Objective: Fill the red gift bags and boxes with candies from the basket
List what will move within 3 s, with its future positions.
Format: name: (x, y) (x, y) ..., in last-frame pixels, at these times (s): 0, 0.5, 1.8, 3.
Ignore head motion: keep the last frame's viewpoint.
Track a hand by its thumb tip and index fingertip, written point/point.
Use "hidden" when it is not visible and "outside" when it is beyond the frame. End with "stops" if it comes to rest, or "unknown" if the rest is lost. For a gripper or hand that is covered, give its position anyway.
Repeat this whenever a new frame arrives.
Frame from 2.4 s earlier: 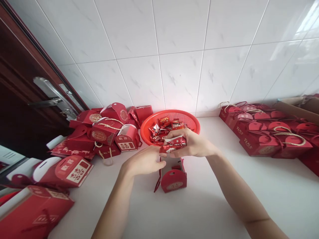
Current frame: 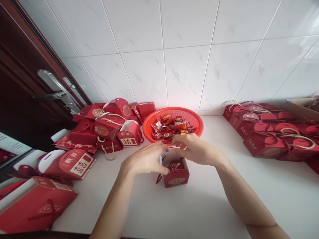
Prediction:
red and white snack packets: (173, 147) (170, 147) (171, 167) hidden
left hand: (169, 170)/(170, 155) (162, 124)/(173, 122) (161, 173)/(176, 155) unknown
right hand: (173, 149)/(173, 151) (166, 150)/(162, 151) (192, 163)/(192, 168) (178, 168)/(177, 166)

